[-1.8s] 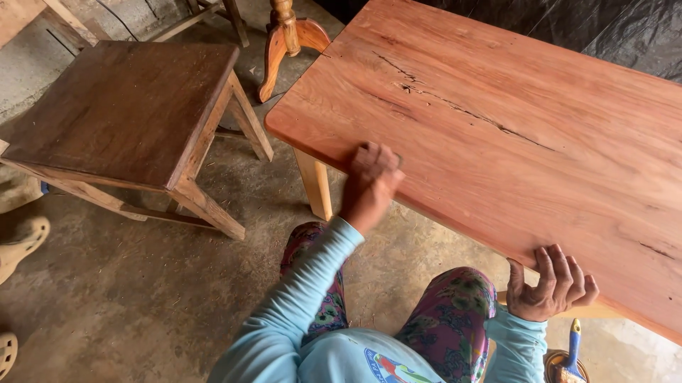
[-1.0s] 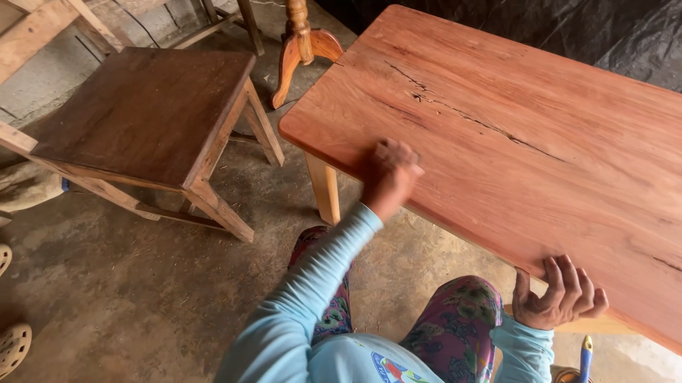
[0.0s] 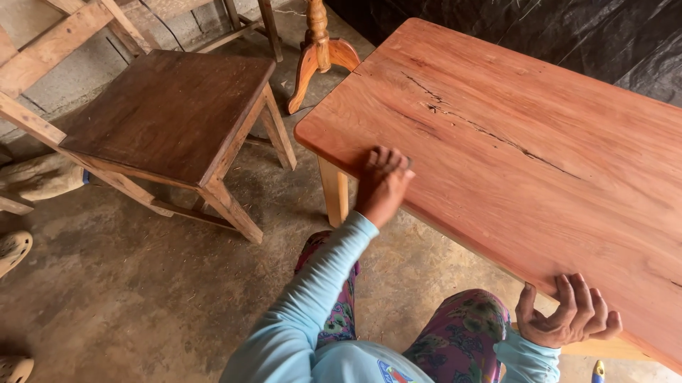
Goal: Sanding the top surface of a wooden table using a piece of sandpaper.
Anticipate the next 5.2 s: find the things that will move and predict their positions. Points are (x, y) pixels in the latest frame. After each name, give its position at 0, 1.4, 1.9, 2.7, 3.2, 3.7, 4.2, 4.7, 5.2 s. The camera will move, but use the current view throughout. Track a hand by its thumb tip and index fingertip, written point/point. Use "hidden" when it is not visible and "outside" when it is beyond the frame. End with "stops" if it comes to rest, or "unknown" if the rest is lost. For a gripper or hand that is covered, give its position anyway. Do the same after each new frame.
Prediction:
folded gray sandpaper: (410, 164) (480, 218) hidden hidden hidden (453, 174) (351, 103) (404, 133) (461, 165)
left hand: (410, 173)/(402, 165) (471, 221)/(468, 204) (379, 136)/(369, 132) (360, 123)/(355, 119) (370, 128)/(367, 130) (446, 182)/(441, 168) (355, 108)/(351, 105) (396, 137)/(393, 138) (453, 168)/(448, 158)

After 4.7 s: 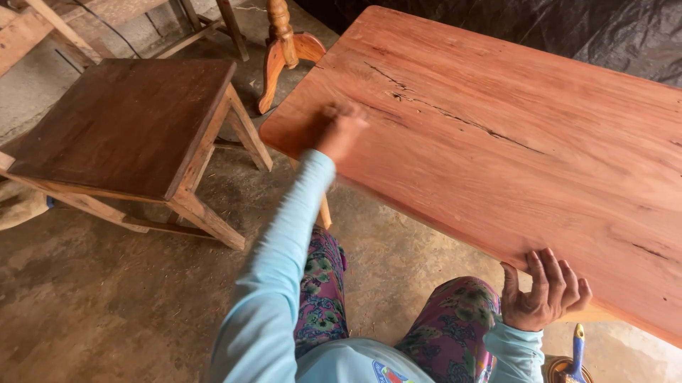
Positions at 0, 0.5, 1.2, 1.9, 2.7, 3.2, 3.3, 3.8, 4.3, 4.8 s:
folded gray sandpaper: (369, 122) (430, 149) (433, 145) hidden hidden (333, 73) (336, 73) (346, 71) (352, 82) (371, 94)
left hand: (363, 127)/(360, 128) (422, 152)/(416, 143) (426, 153)/(428, 145) (372, 110)/(370, 112) (359, 93)/(359, 94) (337, 78)/(333, 73) (347, 81)/(342, 75) (349, 76)/(346, 72) (351, 85)/(352, 84) (365, 92)/(367, 87)
right hand: (502, 262)/(532, 255) (502, 266)/(533, 259) (499, 265)/(529, 260) (501, 267)/(529, 263) (509, 269)/(536, 265) (506, 270)/(530, 265) (503, 270)/(532, 267) (505, 275)/(529, 270) (507, 276)/(528, 271) (515, 277)/(529, 271)

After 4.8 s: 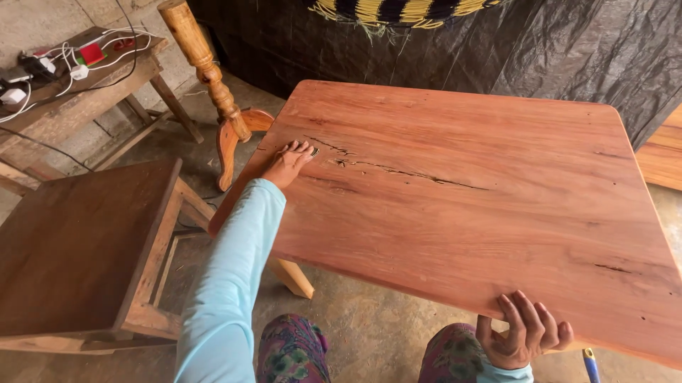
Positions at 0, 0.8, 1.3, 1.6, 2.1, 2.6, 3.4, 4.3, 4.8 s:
folded gray sandpaper: (313, 151) (282, 132) (275, 139) (314, 141) (311, 142) (283, 134) (336, 149) (274, 138) (283, 136)
left hand: (307, 152)/(308, 145) (283, 135)/(281, 130) (277, 140)/(279, 139) (309, 146)/(309, 140) (309, 142)/(307, 138) (284, 136)/(281, 132) (330, 154)/(330, 146) (276, 142)/(273, 143) (285, 136)/(282, 135)

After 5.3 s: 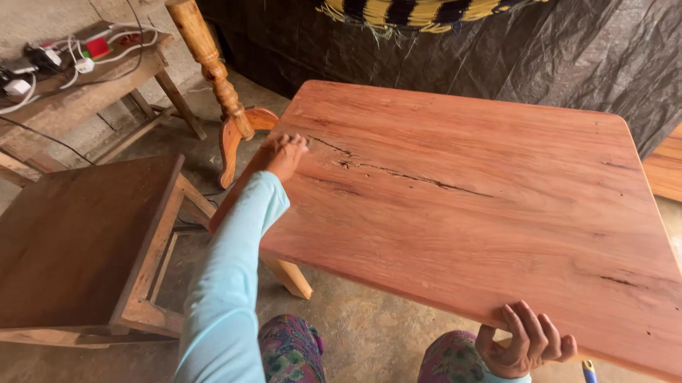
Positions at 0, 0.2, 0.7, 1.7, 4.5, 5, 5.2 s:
folded gray sandpaper: (307, 141) (304, 134) (300, 134) (315, 160) (254, 163) (228, 173) (193, 126)
left hand: (305, 146)/(304, 140) (305, 137)/(298, 131) (298, 133)/(295, 133) (307, 159)/(311, 152) (251, 176)/(248, 157) (215, 175)/(225, 164) (197, 134)/(194, 120)

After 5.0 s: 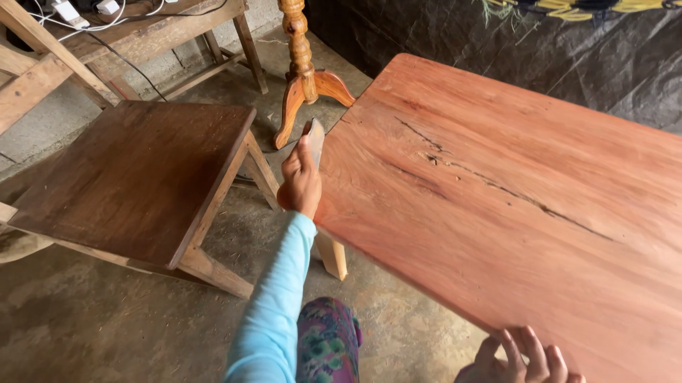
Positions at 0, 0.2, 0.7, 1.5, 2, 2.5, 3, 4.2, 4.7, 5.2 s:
folded gray sandpaper: (315, 140) (290, 81) (309, 107) (338, 139) (287, 129) (286, 120) (297, 133) hidden hidden (287, 148)
left hand: (304, 140)/(312, 130) (294, 91)/(291, 74) (299, 101)/(305, 113) (341, 151)/(338, 136) (283, 141)/(276, 119) (286, 134)/(278, 112) (293, 144)/(292, 128) (272, 153)/(275, 158) (283, 148)/(282, 158) (277, 149)/(277, 140)
right hand: (503, 335)/(507, 336) (497, 334)/(501, 326) (498, 334)/(498, 327) (497, 338)/(493, 331) (490, 340)/(492, 336) (447, 320)/(473, 293) (521, 351)/(564, 316) (451, 281)/(499, 251) (562, 337)/(622, 314) outside

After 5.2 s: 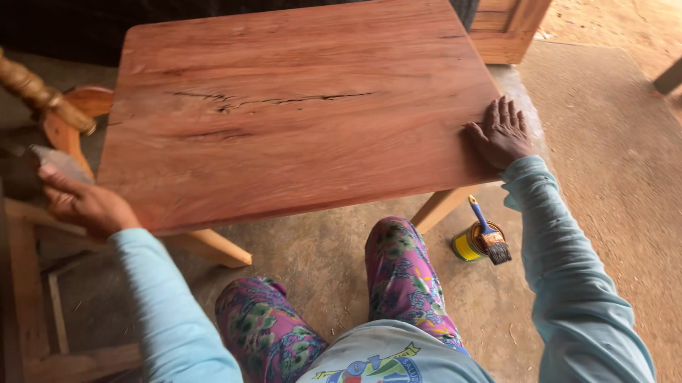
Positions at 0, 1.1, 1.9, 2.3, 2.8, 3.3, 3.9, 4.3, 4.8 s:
folded gray sandpaper: (62, 164) (61, 157) (62, 164) (61, 166) (65, 167) (68, 163) (72, 160) (70, 161) (100, 142)
left hand: (44, 170)/(43, 163) (42, 161)/(41, 147) (44, 167)/(38, 149) (38, 169)/(36, 153) (41, 171)/(38, 153) (44, 167)/(48, 152) (47, 160)/(49, 151) (50, 168)/(51, 152) (104, 146)/(108, 152)
right hand: (466, 125)/(495, 99) (237, 225)/(223, 169) (403, 203)/(391, 154) (468, 142)/(479, 111) (472, 103)/(502, 90) (441, 129)/(457, 99) (477, 128)/(496, 98) (497, 105)/(504, 88) (386, 179)/(395, 146)

